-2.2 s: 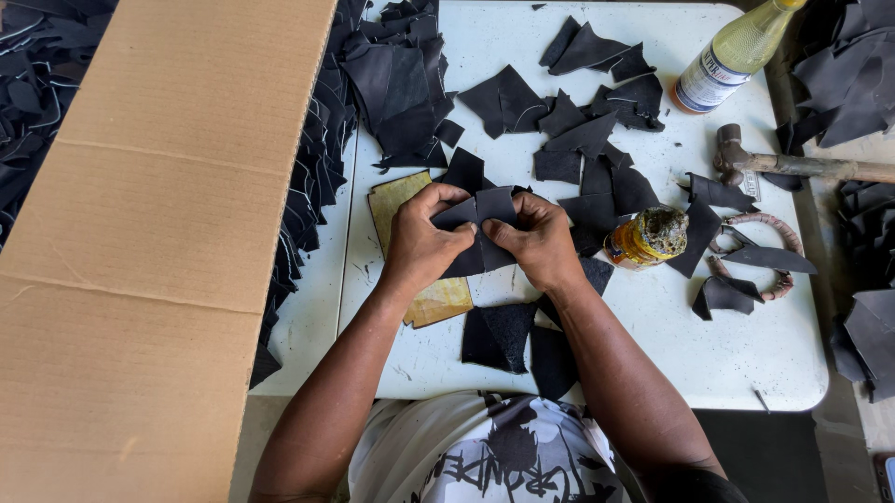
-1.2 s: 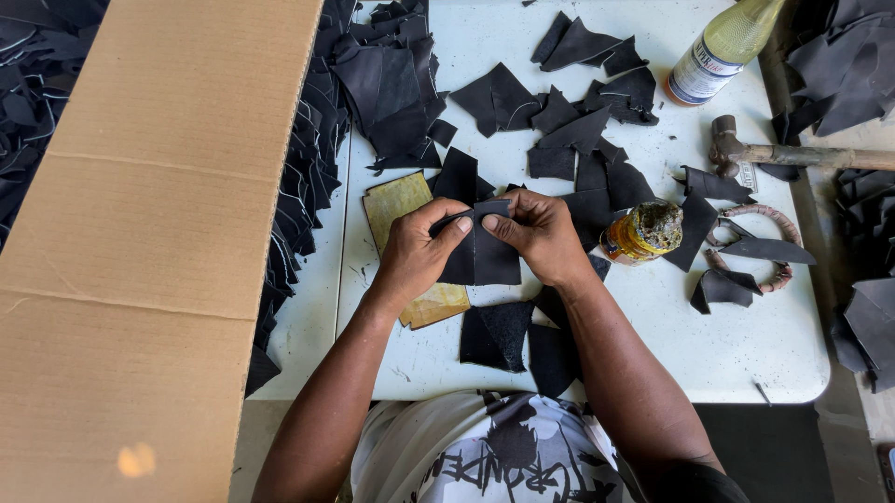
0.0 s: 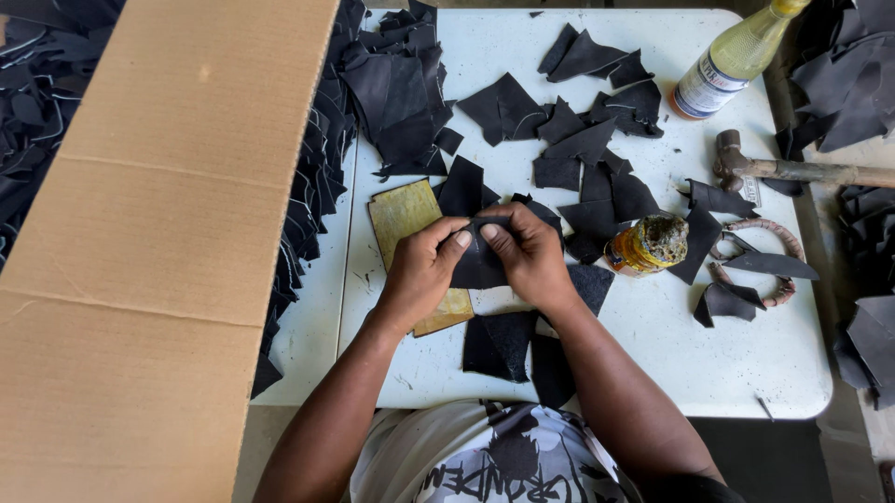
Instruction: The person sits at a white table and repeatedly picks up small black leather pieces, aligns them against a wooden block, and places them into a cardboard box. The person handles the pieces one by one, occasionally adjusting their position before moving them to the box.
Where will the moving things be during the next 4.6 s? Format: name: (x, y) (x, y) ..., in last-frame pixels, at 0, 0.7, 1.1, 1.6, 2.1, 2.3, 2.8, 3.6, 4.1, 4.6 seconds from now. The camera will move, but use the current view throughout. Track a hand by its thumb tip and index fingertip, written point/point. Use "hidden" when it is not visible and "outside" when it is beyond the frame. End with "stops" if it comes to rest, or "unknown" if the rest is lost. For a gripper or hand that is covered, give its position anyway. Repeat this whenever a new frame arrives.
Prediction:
joined black leather panel: (477, 253) (461, 230) (442, 246) (421, 233) (417, 232) (414, 230) (413, 233) (418, 227) (421, 228) (409, 259)
left hand: (470, 234)/(473, 225) (456, 238)/(447, 209) (426, 253)/(405, 192) (420, 270)/(408, 226) (424, 271)/(407, 223) (424, 269)/(410, 233) (423, 264)/(408, 225) (429, 264)/(411, 224) (431, 268)/(412, 223) (393, 265)/(374, 242)
right hand: (481, 227)/(479, 218) (469, 239)/(467, 231) (467, 252)/(472, 211) (422, 256)/(426, 212) (431, 275)/(430, 235) (412, 239)/(419, 204) (401, 258)/(418, 210) (416, 277)/(429, 227) (417, 282)/(434, 234) (524, 263)/(527, 255)

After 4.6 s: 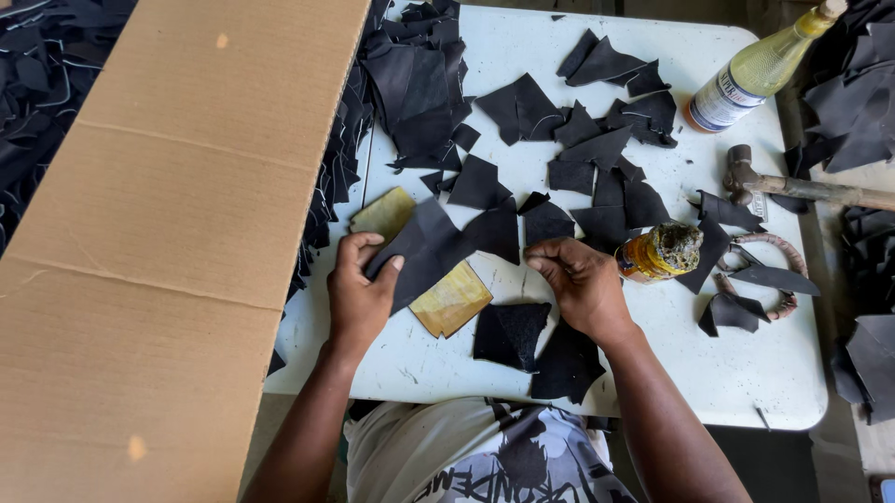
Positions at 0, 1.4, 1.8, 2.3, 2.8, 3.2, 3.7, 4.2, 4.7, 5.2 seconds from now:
yellowish wooden template block: (421, 265) (421, 265) (421, 265) (421, 265) (421, 265) (421, 265) (424, 262) (431, 258) (476, 272) (481, 253)
joined black leather panel: (417, 253) (386, 89) stops
squarish black leather piece: (509, 335) (509, 335) (509, 335) (509, 335) (457, 258) (492, 273) (520, 246) (512, 257) (463, 262) (456, 241)
yellow glue can: (659, 251) (659, 251) (659, 251) (659, 251) (676, 242) stops
left hand: (400, 258)/(380, 234) (455, 186)/(446, 164) (513, 252)/(517, 238) (509, 341)/(504, 289) (450, 264)/(450, 251) (482, 265)/(482, 261) (405, 263)/(348, 223) (385, 231)/(393, 221) (441, 235)/(453, 211) (454, 247)/(419, 181)
right hand: (532, 262)/(535, 254) (558, 227)/(557, 254) (564, 268)/(507, 254) (640, 254)/(692, 196) (645, 269)/(748, 179) (507, 277)/(502, 252) (540, 254)/(521, 233) (528, 270)/(516, 244) (471, 264)/(477, 213) (478, 253)/(492, 207)

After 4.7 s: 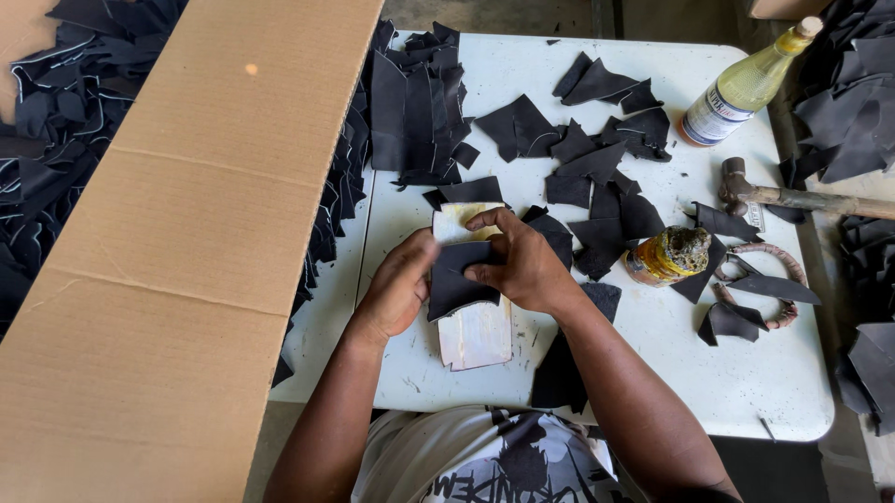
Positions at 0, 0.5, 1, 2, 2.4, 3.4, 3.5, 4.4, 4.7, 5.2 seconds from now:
yellowish wooden template block: (471, 286) (477, 268) (473, 266) (421, 270) (412, 270) (426, 272) (425, 271) (420, 270) stops
squarish black leather piece: (463, 278) (457, 258) (457, 265) (401, 267) (391, 266) (405, 267) stops
triangular black leather piece: (593, 165) (593, 165) (593, 165) (593, 165) (593, 165) (593, 165) (593, 165) (577, 158) (573, 156) (546, 189)
left hand: (440, 252)/(451, 229) (452, 264)/(418, 201) (449, 252)/(439, 221) (409, 273)/(402, 248) (399, 271)/(396, 251) (419, 286)/(412, 244) stops
right hand: (468, 279)/(474, 230) (475, 269)/(489, 225) (481, 275)/(488, 223) (687, 234)/(672, 256) (600, 269)/(592, 257) (538, 327)/(531, 301) (525, 327)/(538, 322) (580, 176)/(558, 141) (576, 181)/(569, 173) (557, 173)/(559, 157)

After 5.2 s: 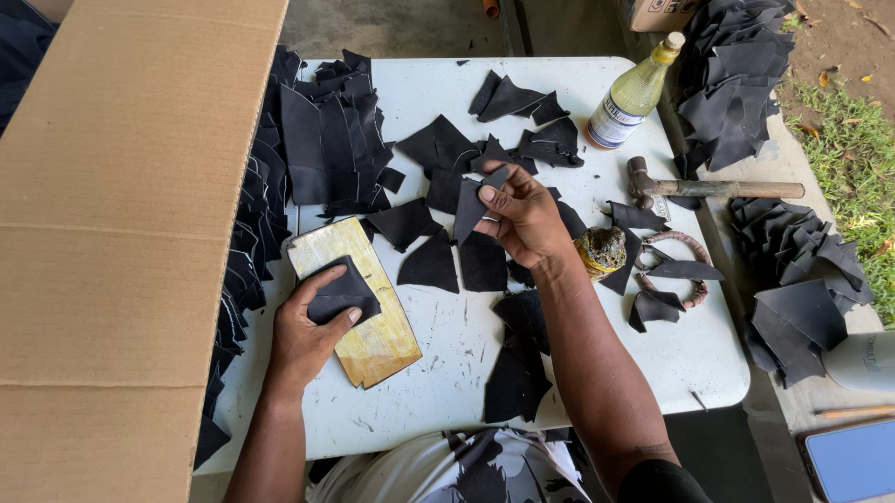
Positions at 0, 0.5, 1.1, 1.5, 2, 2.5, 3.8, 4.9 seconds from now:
yellowish wooden template block: (354, 302) (353, 302) (354, 296) (355, 298) (359, 299) (356, 296) (341, 258) (338, 255)
squarish black leather piece: (338, 293) (338, 292) (336, 289) (337, 289) (342, 290) (339, 288) (331, 262) (325, 259)
yellow glue can: (598, 251) (598, 251) (598, 251) (598, 251) (598, 251) (598, 251) (623, 295) (628, 309)
triangular black leather piece: (477, 203) (481, 206) (403, 240) (374, 280) (376, 273) (380, 280) (373, 369) (373, 369)
left hand: (358, 312)/(346, 269) (357, 314)/(345, 271) (355, 308)/(346, 266) (359, 307)/(348, 265) (363, 310)/(356, 272) (360, 307)/(353, 269) (352, 275)/(336, 240) (348, 273)/(334, 232)
right hand: (486, 186)/(486, 170) (463, 209)/(471, 196) (433, 244)/(439, 228) (396, 279)/(405, 263) (402, 270)/(402, 259) (405, 274)/(406, 265) (602, 317)/(617, 250) (465, 428)/(463, 403)

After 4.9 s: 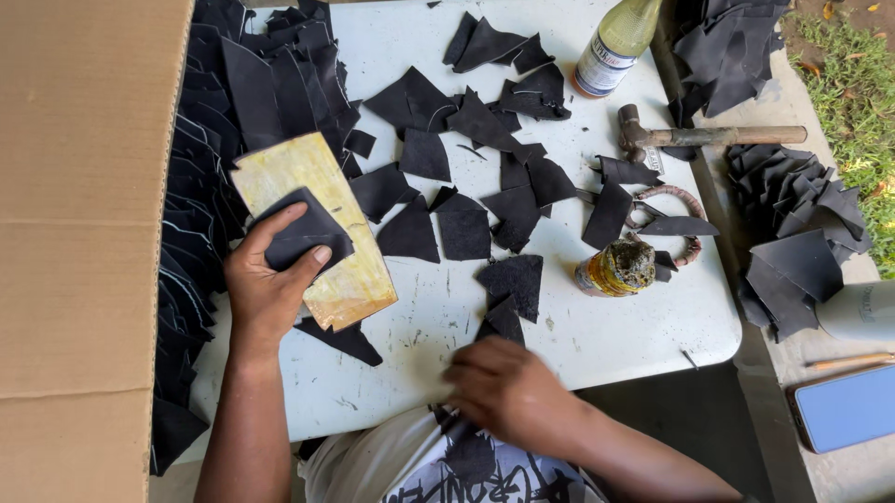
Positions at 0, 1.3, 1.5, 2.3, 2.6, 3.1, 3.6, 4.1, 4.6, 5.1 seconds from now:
yellowish wooden template block: (315, 231) (348, 262) (344, 263) (328, 253) (323, 247) (345, 235) (363, 242) (365, 244) (357, 231) (361, 231)
squarish black leather piece: (301, 235) (331, 257) (327, 257) (308, 249) (303, 246) (326, 229) (345, 232) (348, 235) (340, 225) (342, 230)
angular black leather piece: (380, 190) (380, 190) (380, 190) (387, 189) (398, 186) (439, 192) (409, 218) (406, 220) (399, 211) (408, 210)
fan-shaped black leather piece: (408, 232) (416, 251) (415, 249) (415, 299) stops
left hand: (327, 249)/(308, 206) (348, 267)/(321, 221) (340, 260)/(318, 216) (322, 252)/(287, 212) (317, 247)/(265, 198) (350, 245)/(342, 216) (370, 255)/(362, 212) (370, 256)/(362, 213) (360, 251)/(354, 209) (281, 214)/(356, 201)
right hand: (454, 405)/(451, 381) (436, 236)/(415, 226) (431, 235)/(427, 221) (393, 208)/(410, 176) (415, 189)/(423, 161) (444, 202)/(439, 176) (422, 228)/(424, 199) (418, 229)/(421, 198) (428, 221)/(421, 172) (405, 250)/(407, 200)

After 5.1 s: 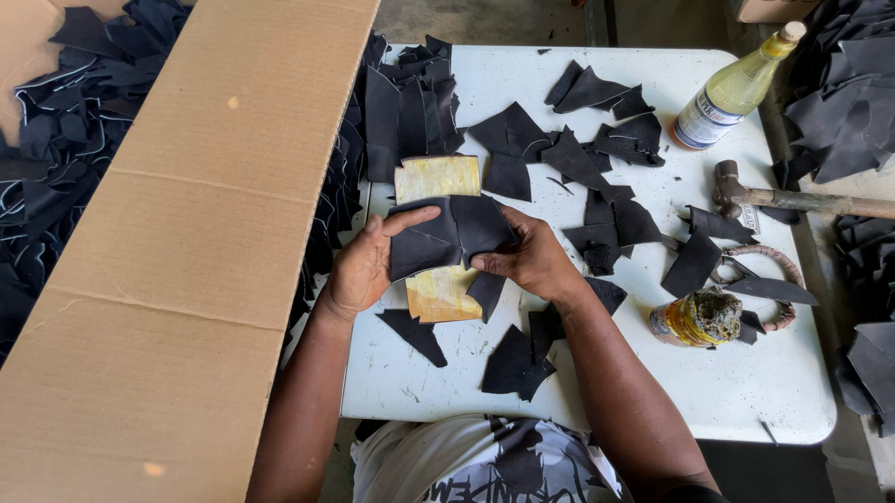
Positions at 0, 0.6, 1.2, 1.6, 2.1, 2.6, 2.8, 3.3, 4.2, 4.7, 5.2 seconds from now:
yellowish wooden template block: (439, 239) (435, 237) (433, 236) (440, 241) (436, 241) (438, 240) (437, 242) (428, 243) (394, 227) (382, 219) (399, 228)
squarish black leather piece: (422, 236) (419, 230) (418, 229) (424, 238) (423, 233) (424, 236) (423, 234) (414, 234) (380, 220) (366, 218) (385, 226)
angular black leather piece: (480, 226) (482, 224) (474, 224) (480, 226) (476, 227) (477, 228) (475, 228) (467, 233) (467, 235) (481, 205) (481, 205)
left hand: (376, 215)/(437, 213) (437, 264)/(432, 208) (436, 264)/(433, 209) (367, 215)/(431, 205) (438, 268)/(433, 207) (425, 250)/(439, 219) (441, 259)/(439, 217) (431, 259)/(430, 218) (404, 242)/(396, 200) (392, 237)/(378, 197) (407, 246)/(397, 209)
right hand: (473, 263)/(478, 218) (489, 231)/(482, 228) (473, 249)/(478, 218) (467, 260)/(477, 215) (463, 263)/(472, 217) (463, 265)/(470, 220) (462, 267)/(470, 215) (495, 285)/(479, 210) (484, 237)/(484, 226) (493, 239)/(496, 221) (526, 282)/(530, 239)

